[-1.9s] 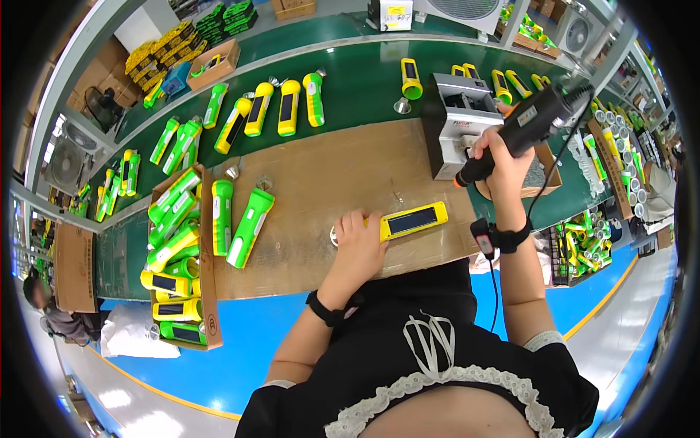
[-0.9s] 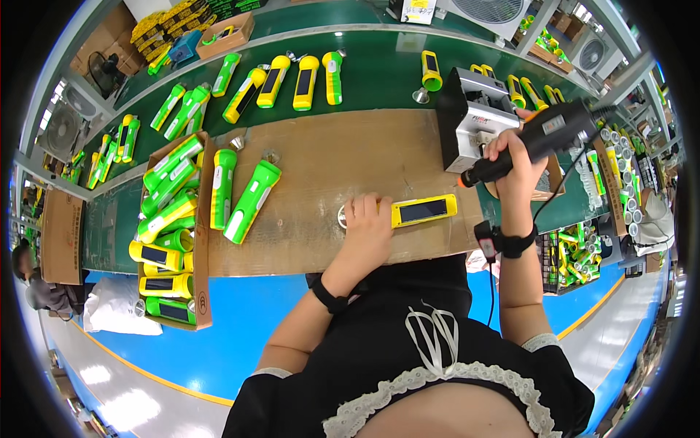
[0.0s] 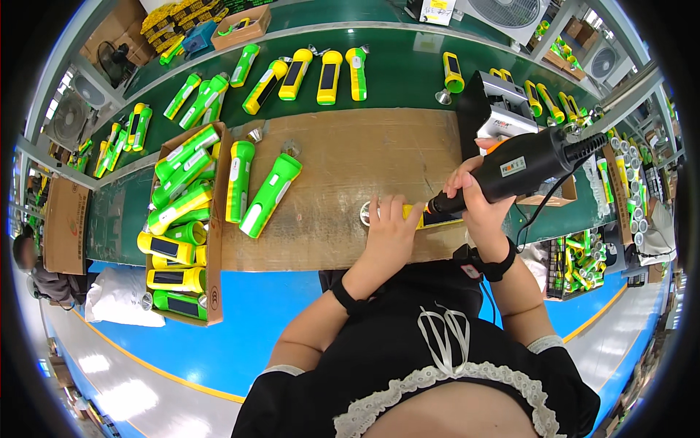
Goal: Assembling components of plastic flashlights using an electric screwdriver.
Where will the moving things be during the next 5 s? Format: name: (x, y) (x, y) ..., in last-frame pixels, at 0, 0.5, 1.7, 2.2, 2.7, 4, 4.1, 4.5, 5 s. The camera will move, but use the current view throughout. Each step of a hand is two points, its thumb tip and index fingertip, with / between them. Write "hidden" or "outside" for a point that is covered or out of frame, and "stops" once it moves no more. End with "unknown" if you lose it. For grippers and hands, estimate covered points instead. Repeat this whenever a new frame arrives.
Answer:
black electric screwdriver: (509, 172) (511, 178) hidden (497, 174) (506, 177) (480, 131) (547, 145) (585, 197) (601, 209)
yellow solar flashlight: (427, 216) (427, 216) (425, 208) (425, 209) (423, 208) (433, 204) (431, 191) (426, 78) (432, 73)
bunch of three yellow-green flashlights: (328, 77) (328, 77) (328, 77) (328, 77) (328, 77) (328, 77) (328, 77) (328, 77) (344, 71)
left hand: (411, 231)/(417, 203) (415, 230)/(416, 199) (423, 223)/(415, 202) (423, 224)/(415, 199) (422, 225)/(413, 201) (407, 222)/(402, 196) (398, 216)/(390, 193) (420, 107)/(402, 92) (370, 89)/(370, 83)

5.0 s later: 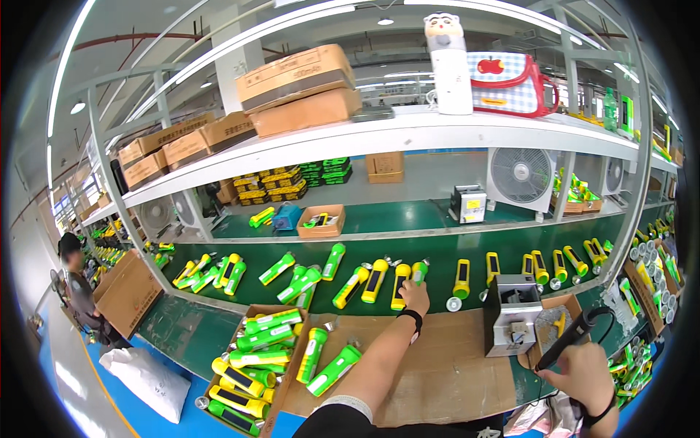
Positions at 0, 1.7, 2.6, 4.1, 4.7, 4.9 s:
shallow cardboard box: (306, 113) (430, 230) (431, 407) (399, 366) (376, 391) (365, 392)
bunch of three yellow-green flashlights: (399, 285) hidden (409, 357) (382, 407) stops
pair of green flashlights: (323, 362) (323, 362) (323, 362) (288, 338) (354, 378) (345, 380)
left hand: (419, 293)/(420, 287) (376, 289)/(352, 266) (397, 415)/(388, 386) (297, 357)/(281, 341) (359, 404)/(345, 385) (355, 408)/(335, 387)
right hand: (544, 376)/(566, 370) (513, 299)/(570, 264) (477, 432)/(481, 426) (434, 426)/(436, 419) (441, 427)/(448, 418) (442, 407)/(448, 399)

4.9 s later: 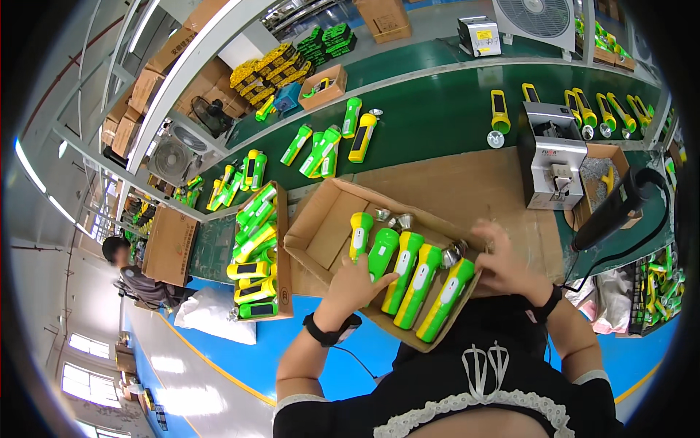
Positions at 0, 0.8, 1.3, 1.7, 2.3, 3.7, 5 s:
shallow cardboard box: (383, 261) (364, 216) (364, 216) (364, 216) (364, 216) (342, 236) (312, 248)
bunch of three yellow-green flashlights: (419, 287) (419, 287) (419, 287) (419, 287) (419, 287) (398, 225) (309, 209)
pair of green flashlights: (371, 247) (353, 246) (353, 246) (353, 246) (353, 246) (346, 245) (312, 245)
bunch of green flashlights: (323, 152) (329, 149) (334, 150) (315, 141) (319, 243) (303, 258) (312, 290)
yellow solar flashlight: (362, 138) (362, 138) (370, 138) (365, 142) (389, 123) (415, 178) (471, 230)
left hand: (384, 280)/(361, 258) (330, 166)/(306, 157) (343, 167)/(326, 157) (324, 157)/(309, 152) (339, 262)/(314, 257) (281, 291)/(284, 291) (351, 281)/(335, 282)
right hand: (478, 276)/(482, 266) (369, 159)/(364, 143) (359, 169)/(359, 150) (357, 179)/(352, 159) (378, 146)/(386, 133) (419, 226)/(423, 205) (478, 277)/(477, 249)

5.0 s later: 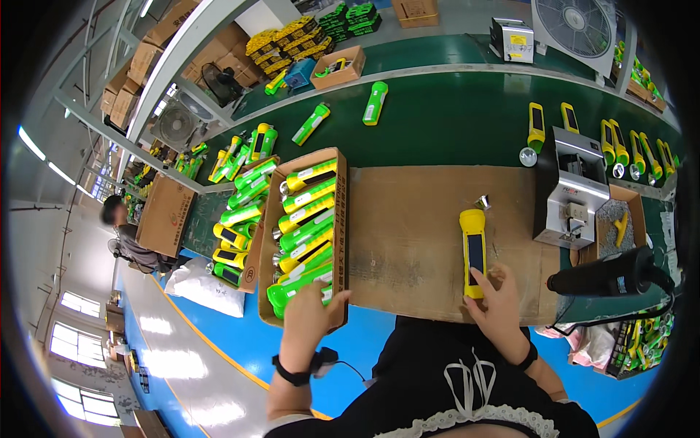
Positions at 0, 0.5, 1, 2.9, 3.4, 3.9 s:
yellow solar flashlight: (474, 253) (484, 273) (491, 300) hidden hidden (491, 245)
green and yellow solar flashlight: (311, 124) (321, 115) (298, 130) (308, 125) stops
left hand: (341, 286)/(324, 284) (320, 126)/(316, 118) (296, 128)/(297, 129) (270, 167)/(260, 157) (259, 145)/(251, 148) (172, 173)/(174, 171)
right hand: (470, 301)/(475, 274) (479, 317)/(488, 288) (489, 330)/(496, 313) unknown

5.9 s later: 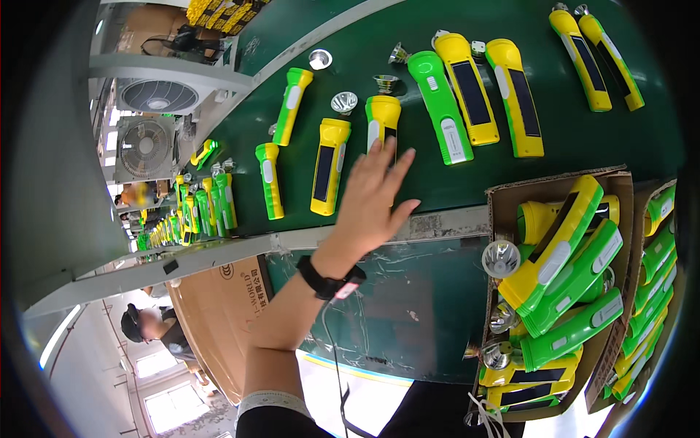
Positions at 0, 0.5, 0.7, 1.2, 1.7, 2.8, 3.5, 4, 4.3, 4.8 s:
bunch of three yellow-green flashlights: (656, 250) (656, 250) (656, 250) (658, 246) (661, 251) (668, 257) stops
green and yellow solar flashlight: (440, 106) (440, 106) (440, 106) (439, 102) (518, 127) (518, 127) hidden hidden hidden hidden
green and yellow solar flashlight: (381, 134) (395, 133) (367, 128) (372, 140) (376, 135) (638, 287) hidden hidden hidden hidden
left hand: (409, 199)/(407, 152) (400, 201)/(415, 170) (376, 178)/(379, 144) (413, 162)/(392, 125) (372, 166)/(365, 149) (568, 396)/(561, 397) unknown

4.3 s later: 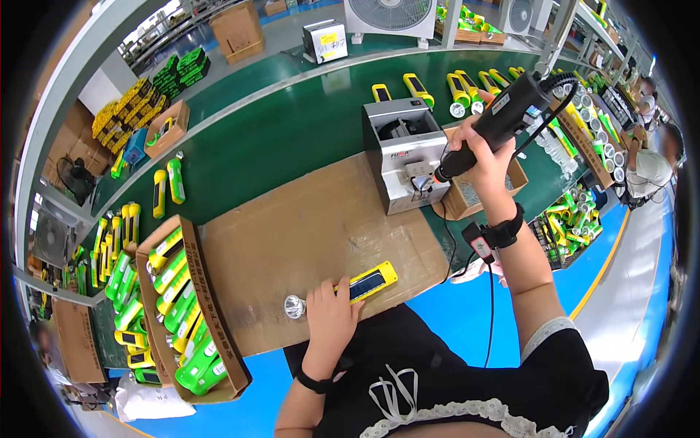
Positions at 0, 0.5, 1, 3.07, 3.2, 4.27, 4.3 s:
black electric screwdriver: (492, 126) (453, 132) (447, 229) (474, 270) (469, 270) (495, 159) (491, 154)
left hand: (360, 303)/(346, 280) (356, 305)/(345, 282) (359, 304)/(347, 284) (392, 284)/(383, 263) (392, 283)/(383, 263) (395, 289)/(386, 270) (395, 288)/(385, 269)
right hand: (467, 130)/(479, 93) (421, 140)/(432, 104) (417, 236)/(433, 186) (443, 276)/(464, 223) (438, 278)/(457, 229) (469, 153)/(493, 116) (464, 145)/(485, 111)

